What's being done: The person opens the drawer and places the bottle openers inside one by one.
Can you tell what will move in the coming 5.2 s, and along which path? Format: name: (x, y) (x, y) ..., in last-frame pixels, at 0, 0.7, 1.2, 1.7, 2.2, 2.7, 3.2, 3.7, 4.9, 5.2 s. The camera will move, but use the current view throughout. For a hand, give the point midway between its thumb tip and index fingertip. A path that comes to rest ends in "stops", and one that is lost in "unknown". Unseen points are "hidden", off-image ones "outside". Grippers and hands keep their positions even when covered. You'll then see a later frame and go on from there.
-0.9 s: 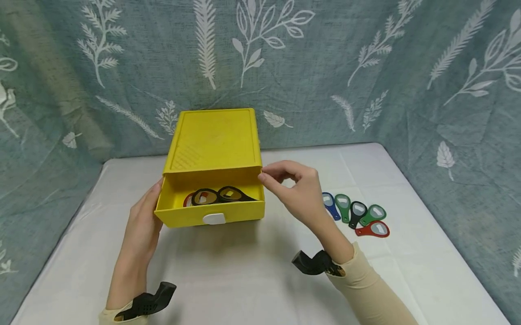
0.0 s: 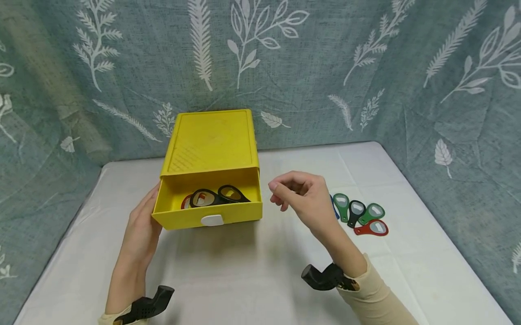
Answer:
yellow top drawer: (208, 200) (208, 200) (208, 200) (208, 200) (206, 200) (207, 198) (208, 193) (208, 191) (209, 185) (209, 183)
right hand: (261, 187) (255, 202) (233, 212) (214, 219) (207, 217) (209, 213) (210, 202) (211, 200) (210, 185) (210, 183)

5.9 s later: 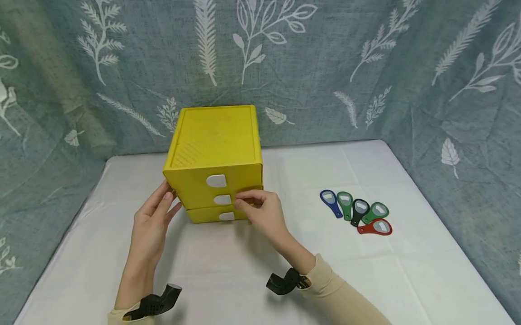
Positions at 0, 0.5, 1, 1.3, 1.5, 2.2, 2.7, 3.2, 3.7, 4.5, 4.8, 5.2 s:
yellow middle drawer: (220, 199) (220, 199) (219, 198) (220, 199) (220, 199) (220, 206) (219, 209) (219, 212) (219, 218) stops
left hand: (164, 183) (164, 184) (165, 184) (166, 183) (166, 183) (166, 185) (164, 181) (163, 173) stops
right hand: (226, 199) (225, 200) (215, 198) (215, 196) (217, 197) (217, 207) (218, 219) (219, 224) (218, 235) (221, 242) (224, 243) (251, 238)

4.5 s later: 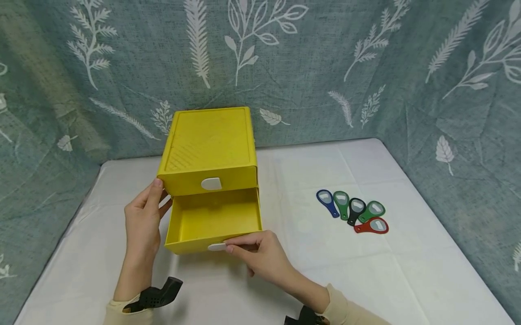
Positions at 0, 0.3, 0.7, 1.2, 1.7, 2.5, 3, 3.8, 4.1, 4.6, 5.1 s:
blue bottle opener: (327, 201) (327, 201) (327, 201) (327, 201) (327, 201) (328, 201) (319, 207) (319, 207) (318, 208) (315, 207) (315, 204)
right hand: (216, 245) (219, 246) (247, 240) (301, 202) (324, 204) (321, 209) (317, 211) (316, 212) (315, 210) (313, 208) (313, 206)

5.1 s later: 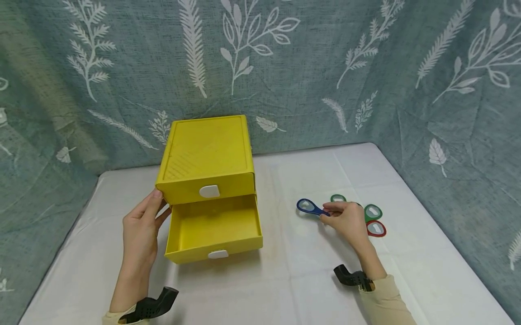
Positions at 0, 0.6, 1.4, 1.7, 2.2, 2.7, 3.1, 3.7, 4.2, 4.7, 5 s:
blue bottle opener: (312, 209) (299, 198) (233, 215) (218, 232) (214, 239) stops
green bottle opener: (338, 200) (338, 200) (338, 200) (338, 200) (338, 200) (338, 200) (338, 200) (336, 210) (339, 210) (338, 209) (327, 215)
right hand: (310, 211) (300, 201) (238, 214) (231, 217) (265, 204) (324, 203) (333, 205) (331, 209) (330, 209) (326, 210) (323, 213)

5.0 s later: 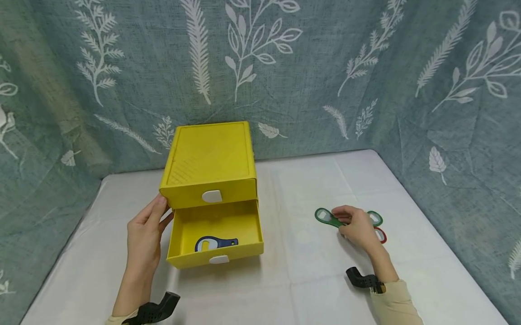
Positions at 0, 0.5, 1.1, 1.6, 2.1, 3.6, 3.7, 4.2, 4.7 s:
green bottle opener: (329, 218) (328, 219) (328, 220) (325, 216) (325, 213) (237, 215) (233, 215) (230, 226) (230, 226)
right hand: (324, 218) (321, 220) (321, 221) (319, 217) (319, 213) (239, 215) (235, 214) (244, 210) (320, 209)

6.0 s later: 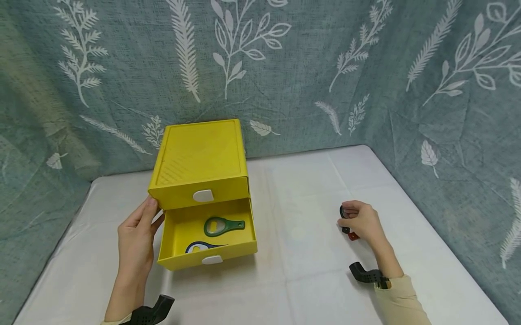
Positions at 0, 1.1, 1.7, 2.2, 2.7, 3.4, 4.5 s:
black bottle opener: (346, 218) (331, 222) (327, 226) (326, 227) (322, 228) stops
right hand: (328, 211) (320, 215) (316, 221) (318, 224) (315, 225) stops

